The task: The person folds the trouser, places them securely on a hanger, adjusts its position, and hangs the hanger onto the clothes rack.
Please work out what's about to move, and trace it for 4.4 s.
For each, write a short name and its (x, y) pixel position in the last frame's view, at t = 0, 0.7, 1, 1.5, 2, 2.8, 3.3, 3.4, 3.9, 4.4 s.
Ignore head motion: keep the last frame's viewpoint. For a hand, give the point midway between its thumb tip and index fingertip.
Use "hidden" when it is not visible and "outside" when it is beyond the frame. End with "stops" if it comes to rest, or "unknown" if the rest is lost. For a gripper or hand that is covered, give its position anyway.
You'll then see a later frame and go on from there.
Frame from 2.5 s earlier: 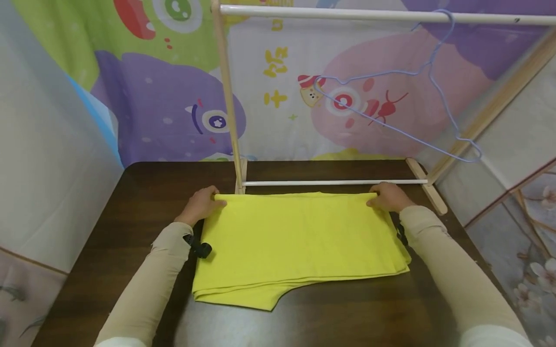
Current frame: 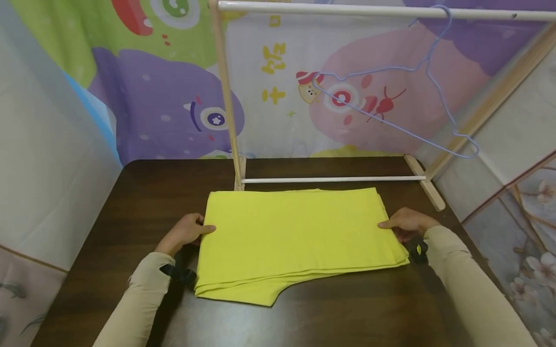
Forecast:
left hand: (213, 225) (211, 219) (211, 214) (210, 212) (212, 240) (211, 254) (212, 257) (212, 258) (208, 254) (210, 236)
right hand: (378, 226) (371, 220) (372, 211) (371, 208) (374, 232) (389, 236) (387, 241) (387, 241) (384, 238) (373, 231)

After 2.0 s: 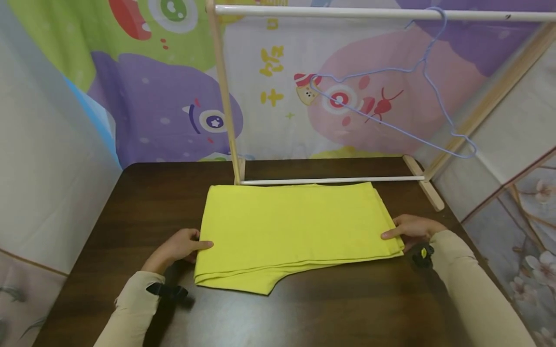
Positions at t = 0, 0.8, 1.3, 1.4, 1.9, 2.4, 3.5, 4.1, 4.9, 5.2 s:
left hand: (211, 242) (211, 256) (212, 259) (211, 260) (207, 256) (210, 238) (208, 222) stops
right hand: (373, 233) (388, 236) (386, 242) (386, 242) (384, 239) (372, 231) (377, 229) (378, 221) (385, 169) (391, 143)

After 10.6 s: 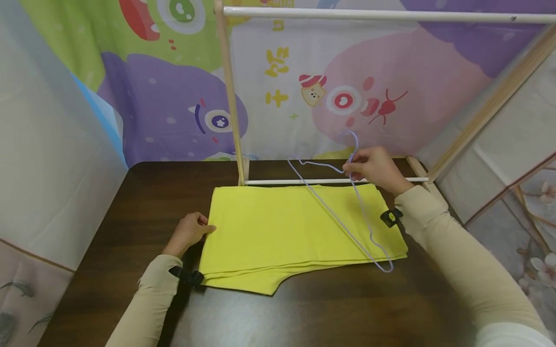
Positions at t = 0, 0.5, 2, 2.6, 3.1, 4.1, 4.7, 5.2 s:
lavender wire hanger: (342, 198) (309, 207) (266, 219) (262, 220) stops
left hand: (212, 225) (212, 225) (212, 225) (212, 225) (214, 222) (234, 203) (247, 209) (260, 210)
right hand: (339, 170) (318, 176) (277, 194) (273, 196) (272, 196) stops

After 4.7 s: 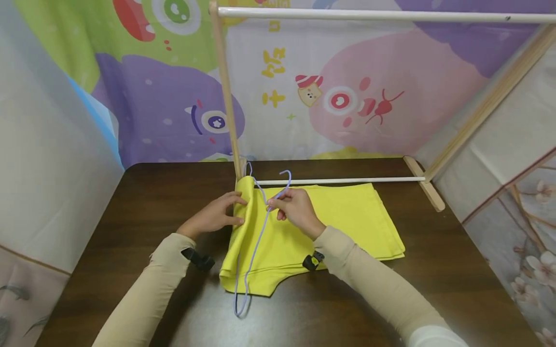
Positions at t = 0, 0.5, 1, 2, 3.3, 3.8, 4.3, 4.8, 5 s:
left hand: (244, 209) (257, 211) (248, 237) (254, 251) (257, 263) (261, 242) (259, 241) (258, 237) (256, 232)

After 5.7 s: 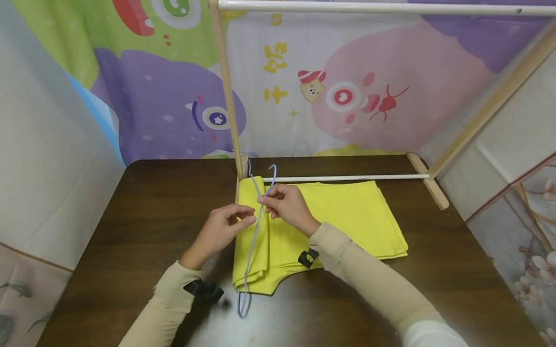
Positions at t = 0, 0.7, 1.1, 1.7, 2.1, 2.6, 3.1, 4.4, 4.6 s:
lavender wire hanger: (253, 223) (248, 222) (246, 222) (232, 226) (226, 225) (224, 226) (225, 226) (228, 223) (228, 222)
left hand: (253, 212) (252, 213) (249, 213) (230, 210) (219, 206) (213, 208) (213, 204) stops
right hand: (260, 200) (250, 203) (247, 202) (255, 204) (258, 205) (260, 207) (264, 205) (257, 215) (253, 211)

